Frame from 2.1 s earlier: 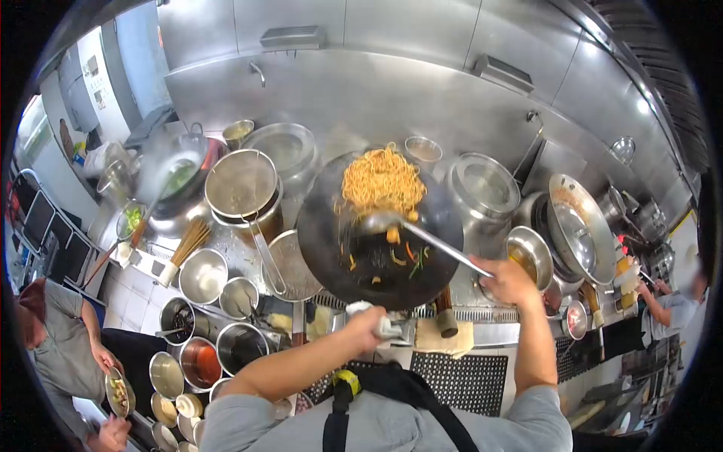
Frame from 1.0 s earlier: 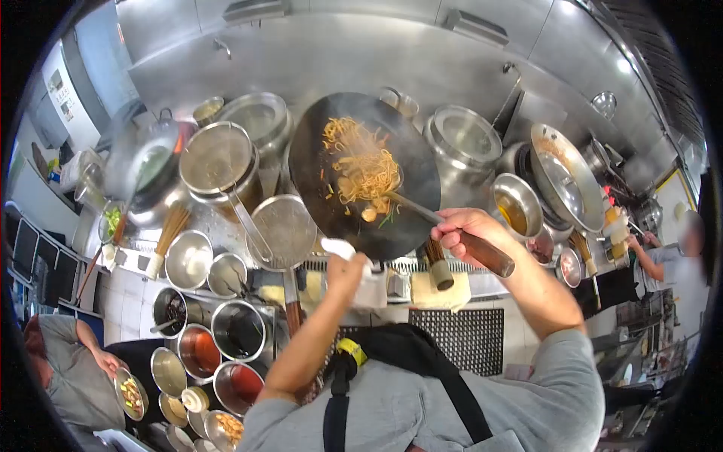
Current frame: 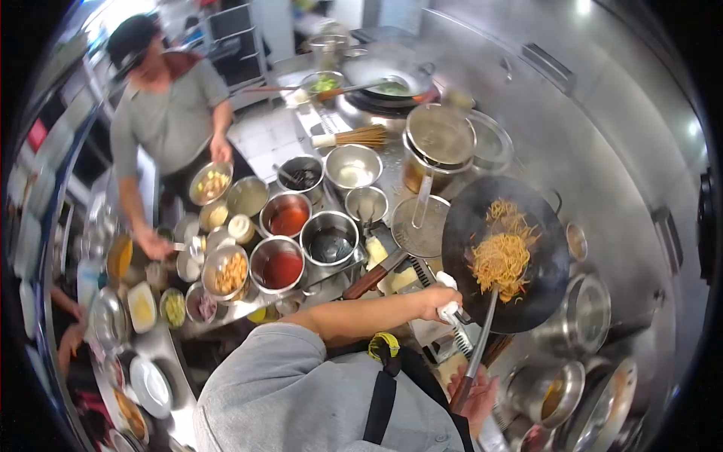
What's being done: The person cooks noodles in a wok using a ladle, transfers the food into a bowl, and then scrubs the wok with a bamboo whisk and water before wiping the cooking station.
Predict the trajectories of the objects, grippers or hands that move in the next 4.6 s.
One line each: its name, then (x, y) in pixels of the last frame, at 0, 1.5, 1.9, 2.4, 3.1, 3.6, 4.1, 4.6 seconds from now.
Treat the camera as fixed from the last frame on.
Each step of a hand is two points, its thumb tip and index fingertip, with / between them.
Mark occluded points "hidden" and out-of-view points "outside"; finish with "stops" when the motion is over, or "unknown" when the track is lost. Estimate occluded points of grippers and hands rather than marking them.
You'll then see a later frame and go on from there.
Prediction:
black wok: (505, 254) outside outside outside outside (238, 446) (246, 439) (252, 444)
steel ladle with wooden handle: (486, 325) outside outside outside outside outside (176, 429) outside
white cloth: (448, 298) outside outside outside outside outside outside outside
stir-fried noodles: (503, 255) outside outside outside outside (238, 448) (244, 441) (254, 451)
left hand: (462, 302)/(462, 303) outside outside outside outside outside outside outside
right hand: (486, 373)/(471, 365) outside outside outside outside outside (198, 441)/(176, 421) outside

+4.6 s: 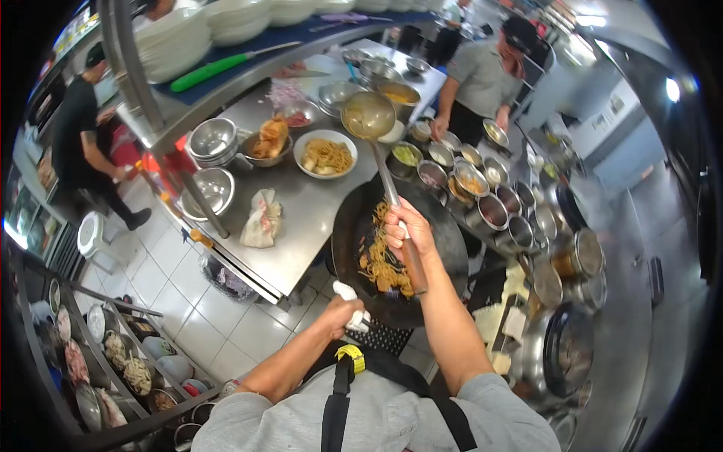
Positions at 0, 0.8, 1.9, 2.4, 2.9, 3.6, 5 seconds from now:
black wok: (398, 251) (442, 333) (431, 324) (425, 317) (417, 316) (411, 310) (424, 321)
steel ladle with wooden handle: (390, 190) (443, 347) (452, 338) (431, 350) (420, 362) (466, 352) (440, 383)
white cloth: (351, 306) (382, 383) (375, 373) (370, 367) stops
stir-fried noodles: (384, 258) (439, 340) (423, 332) (417, 325) (415, 332) (403, 327) (432, 339)
left hand: (363, 308)/(364, 308) (393, 383)/(396, 376) (385, 373)/(388, 368) (380, 367)/(382, 361) (374, 367)/(375, 362) stops
right hand: (394, 210)/(392, 201) (440, 373)/(455, 350) (446, 369)/(457, 346) (433, 384)/(445, 361) (434, 406)/(442, 380) (458, 385)/(469, 360) (453, 400)/(444, 393)

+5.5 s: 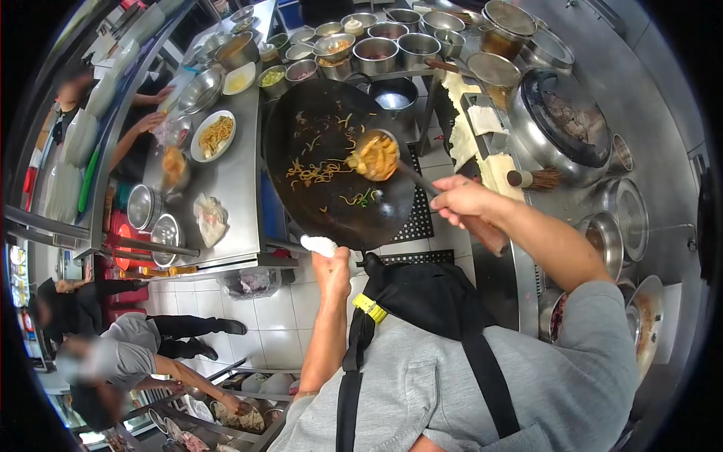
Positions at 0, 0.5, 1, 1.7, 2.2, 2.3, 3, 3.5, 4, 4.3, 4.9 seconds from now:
black wok: (339, 164) (359, 193) (343, 172) (339, 173) (313, 138) (314, 136) (308, 124) (313, 115) (430, 89) (479, 103) (556, 106)
steel ladle with wooden handle: (427, 186) (389, 232) (401, 218) (364, 170) (229, 103) (230, 116) (223, 118) (251, 103) (574, 75) (623, 210) (647, 216)
white cloth: (321, 246) (338, 263) (322, 245) (327, 248) (300, 204) (300, 202) (297, 192) (300, 193) (329, 161) (374, 138) (495, 98)
stir-fried noodles: (373, 157) (325, 194) (333, 185) (301, 152) (202, 100) (207, 117) (216, 139) (216, 139) (216, 139) hidden hidden
left hand: (343, 249)/(335, 239) (347, 255)/(344, 251) (343, 250)/(333, 243) (332, 239)/(331, 236) (302, 197)/(303, 195) (302, 194)/(303, 192) (298, 185)/(298, 183) (305, 186)/(305, 181) (340, 155)/(355, 141) (379, 137)/(396, 130) (507, 96)/(508, 99)
right hand: (434, 204)/(436, 204) (429, 249)/(410, 241) (428, 238)/(412, 230) (397, 177)/(380, 173) (244, 107)/(243, 107) (238, 124)/(238, 122) (246, 130)/(235, 111) (276, 123)/(272, 104) (578, 131)/(574, 90) (593, 238)/(613, 230) (634, 168)/(632, 172)

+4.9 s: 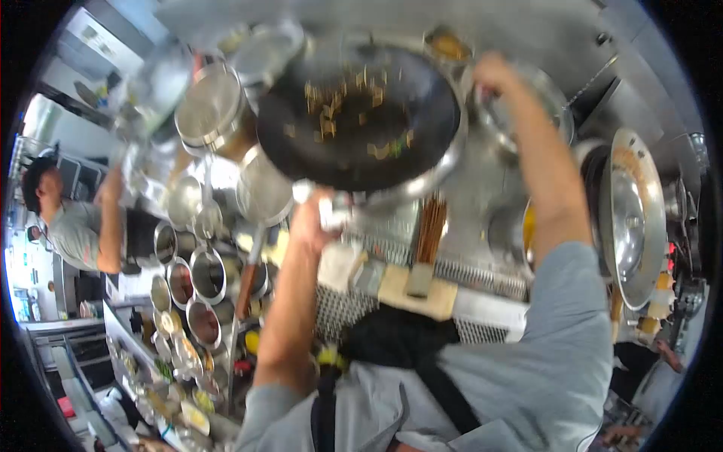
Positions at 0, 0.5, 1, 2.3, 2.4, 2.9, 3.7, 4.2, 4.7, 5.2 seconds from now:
steel ladle with wooden handle: (564, 129) (555, 96) (515, 136) (534, 150) (536, 146) (477, 180) (459, 258) (434, 255) stops
white cloth: (320, 205) (319, 238) (339, 251) (330, 245) (330, 245) (330, 245) (330, 245) (342, 246) (304, 219) (330, 182)
bamboo whisk: (427, 245) (427, 245) (427, 245) (427, 245) (427, 245) (427, 245) (427, 245) (427, 245) (461, 204) (328, 101)
left hand: (329, 194)/(332, 192) (323, 253)/(318, 230) (332, 269)/(331, 238) (290, 255)/(325, 254) (285, 248)/(319, 240) (368, 135)/(370, 135) (340, 203)/(339, 181) (339, 264)/(339, 225) (302, 229)/(314, 213) (327, 162)/(346, 173)
right hand: (477, 74)/(478, 78) (568, 112)/(569, 95) (537, 150)/(527, 149) (545, 163)/(544, 164) (558, 158)/(554, 160) (513, 226)/(498, 203) (436, 325)/(451, 303) (411, 281)/(435, 264) (452, 255)/(464, 225) (328, 109)/(333, 101)

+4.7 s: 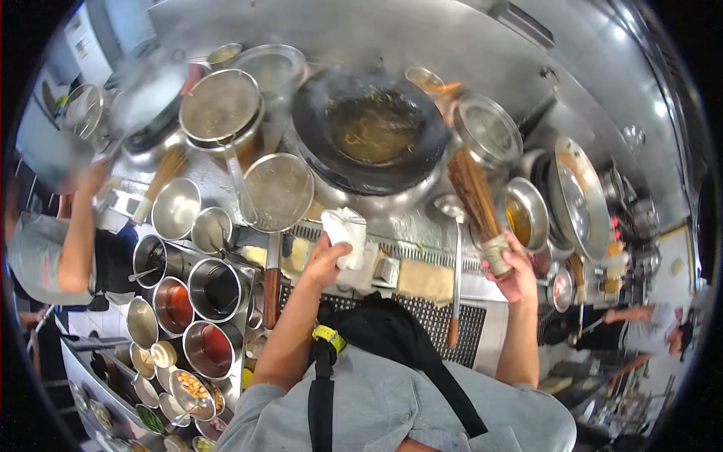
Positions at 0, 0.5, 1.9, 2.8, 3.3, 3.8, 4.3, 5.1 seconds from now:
black wok: (369, 124) (369, 124) (359, 115) (363, 118) (380, 115) (377, 117) (375, 110) (385, 105)
white cloth: (345, 235) (373, 197) (337, 176) (338, 176) (338, 169) (345, 168) (343, 163) (340, 162)
bamboo whisk: (480, 212) (349, 114) (370, 94) (405, 102) (359, 120) (390, 128) (355, 135) (367, 89)
left hand: (350, 245)/(353, 229) (375, 177)/(385, 189) (351, 168)/(339, 171) (347, 168)/(339, 168) (353, 160)/(351, 162) (355, 157)/(355, 160) (355, 155)/(356, 159) (350, 153)/(349, 156)
right hand: (505, 249)/(500, 227) (368, 126)/(364, 118) (377, 114)/(381, 108) (420, 119)/(423, 118) (373, 140)/(376, 137) (413, 134)/(408, 128) (378, 150)/(374, 131) (375, 104)/(376, 103)

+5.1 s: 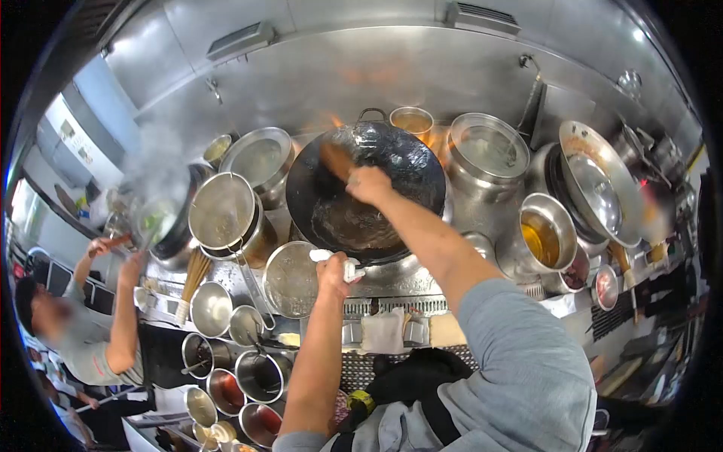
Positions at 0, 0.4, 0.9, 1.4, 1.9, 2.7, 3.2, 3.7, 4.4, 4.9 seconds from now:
black wok: (365, 190) (367, 208) (358, 223) (377, 226) (361, 218) (369, 215) (369, 215) (369, 215) (371, 199) (369, 194)
steel ladle with wooden handle: (479, 249) (479, 249) (479, 249) (479, 249) (479, 249) (497, 284) (515, 176) (493, 179) (469, 266) (473, 304)
white cloth: (338, 263) (318, 276) (277, 264) (304, 257) (289, 258) (376, 309) (375, 314) (372, 310) (358, 256) (358, 257)
bamboo whisk: (345, 168) (428, 196) (478, 242) (445, 201) (466, 247) (446, 291) stops
left hand: (344, 253)/(345, 254) (327, 265)/(326, 262) (291, 258)/(290, 258) (327, 275)/(294, 259) (305, 254)/(298, 242) (384, 308)/(386, 303) (388, 316)/(387, 311) (380, 304)/(378, 300) (367, 239)/(368, 242) (364, 243)/(365, 243)
right hand: (356, 186)/(358, 183) (440, 231)/(443, 210) (484, 273)/(492, 259) (449, 224)/(456, 218) (470, 273)/(474, 264) (491, 334)/(495, 326) (514, 187)/(515, 188) (524, 186)/(521, 191) (466, 354)/(483, 327) (464, 356)/(478, 338)

